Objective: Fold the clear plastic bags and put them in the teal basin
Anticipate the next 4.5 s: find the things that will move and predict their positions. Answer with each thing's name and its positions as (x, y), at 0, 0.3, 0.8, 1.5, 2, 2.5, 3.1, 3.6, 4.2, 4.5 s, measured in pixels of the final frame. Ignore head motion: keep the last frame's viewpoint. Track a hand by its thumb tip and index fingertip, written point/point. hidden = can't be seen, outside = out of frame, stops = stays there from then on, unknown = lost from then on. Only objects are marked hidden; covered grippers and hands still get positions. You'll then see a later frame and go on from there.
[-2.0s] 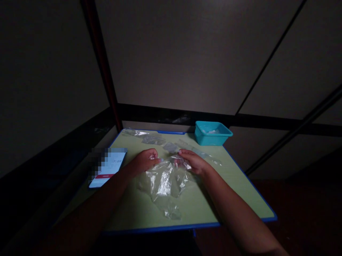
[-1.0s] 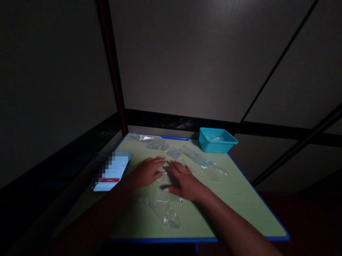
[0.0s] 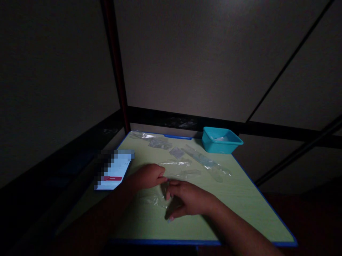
left hand: (166, 179)/(159, 180) (167, 179)/(159, 180) (163, 198)/(160, 182) (168, 189)/(165, 178) (165, 169)/(162, 165) (168, 171)/(167, 170) (168, 175)/(170, 170) stops
right hand: (171, 220)/(167, 201) (180, 227)/(174, 211) (179, 197)/(178, 191) (180, 190)/(181, 186) (182, 163)/(185, 155) (182, 163)/(183, 159) (186, 161)/(185, 162) (182, 162)/(185, 160) (181, 164)/(182, 164) (181, 170)/(174, 168)

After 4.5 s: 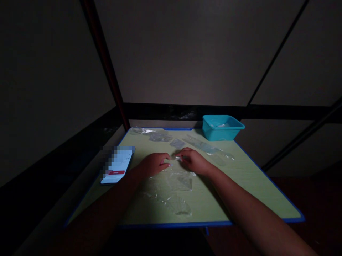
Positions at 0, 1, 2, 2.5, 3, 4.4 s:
clear plastic bag: (173, 182) (172, 183) (172, 186) (172, 187) (173, 180) (167, 175)
left hand: (169, 165)/(169, 161) (169, 166)/(170, 162) (176, 172)/(173, 157) (174, 169)/(174, 156) (172, 168)/(170, 154) (169, 154)/(170, 157)
right hand: (182, 160)/(175, 158) (186, 172)/(177, 168) (176, 177)/(173, 159) (178, 182)/(175, 161) (183, 174)/(181, 158) (178, 192)/(175, 196)

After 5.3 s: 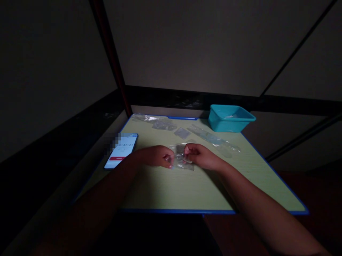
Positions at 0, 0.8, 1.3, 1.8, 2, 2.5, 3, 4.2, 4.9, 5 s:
clear plastic bag: (180, 158) (175, 159) (175, 160) (173, 165) (172, 166) (174, 166) (174, 166) (176, 159) stops
left hand: (172, 168)/(171, 166) (165, 173)/(172, 169) (166, 173)/(171, 171) (165, 180)/(160, 174) (162, 181)/(158, 178) (162, 186)/(159, 176) (166, 184)/(156, 178) (169, 164)/(162, 165) (170, 167)/(161, 161) (169, 168)/(161, 161)
right hand: (185, 160)/(188, 157) (184, 147)/(186, 158) (184, 157)/(183, 162) (180, 170)/(185, 173) (183, 169)/(187, 173) (185, 154)/(190, 155) (181, 175)/(184, 172) (181, 165)/(184, 164) (180, 171)/(184, 163) (180, 174)/(185, 166)

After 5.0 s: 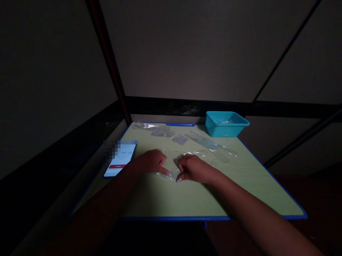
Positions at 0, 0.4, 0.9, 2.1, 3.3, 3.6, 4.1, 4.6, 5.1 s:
clear plastic bag: (172, 167) (172, 168) (172, 165) (175, 167) (173, 166) (180, 164) stops
left hand: (168, 175)/(160, 168) (171, 161)/(160, 163) (169, 165)/(159, 167) (179, 183)/(175, 150) (168, 145)/(165, 142) (180, 171)/(182, 151) (178, 170)/(178, 152) stops
right hand: (178, 181)/(183, 172) (177, 173)/(179, 170) (171, 188)/(163, 180) (176, 174)/(178, 149) (198, 139)/(196, 137) (190, 147)/(195, 143) (191, 147)/(193, 144) (197, 149)/(192, 148) (197, 150)/(194, 151)

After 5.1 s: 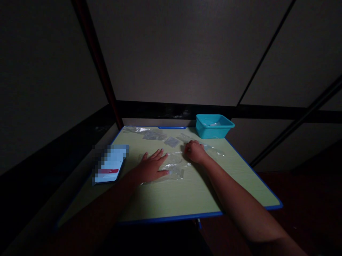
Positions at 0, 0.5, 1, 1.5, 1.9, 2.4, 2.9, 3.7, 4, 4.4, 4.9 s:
left hand: (168, 172)/(168, 155) (173, 168)/(175, 153) (173, 169)/(175, 155) (172, 169)/(174, 154) (172, 167)/(175, 154) (172, 168)/(175, 155) (173, 168)/(175, 156) (173, 165)/(171, 151) (173, 166)/(172, 152) unknown
right hand: (188, 151)/(186, 153) (185, 154)/(184, 155) (185, 151)/(182, 146) (183, 151)/(179, 150) (184, 153)/(181, 154) (186, 149)/(185, 152) (180, 153)/(175, 145) (175, 162)/(174, 148) (175, 163)/(174, 150) (178, 159)/(181, 146) (176, 161)/(177, 148)

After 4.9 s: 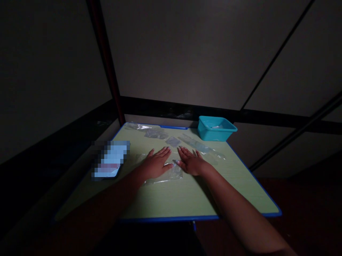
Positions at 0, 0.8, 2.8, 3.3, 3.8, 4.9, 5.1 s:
clear plastic bag: (169, 168) (170, 167) (159, 167) stops
right hand: (177, 161)/(178, 149) (178, 160)/(180, 149) (167, 173)/(163, 169) (170, 167)/(167, 148) (175, 161)/(179, 145) (172, 162)/(172, 146) (170, 171)/(169, 154)

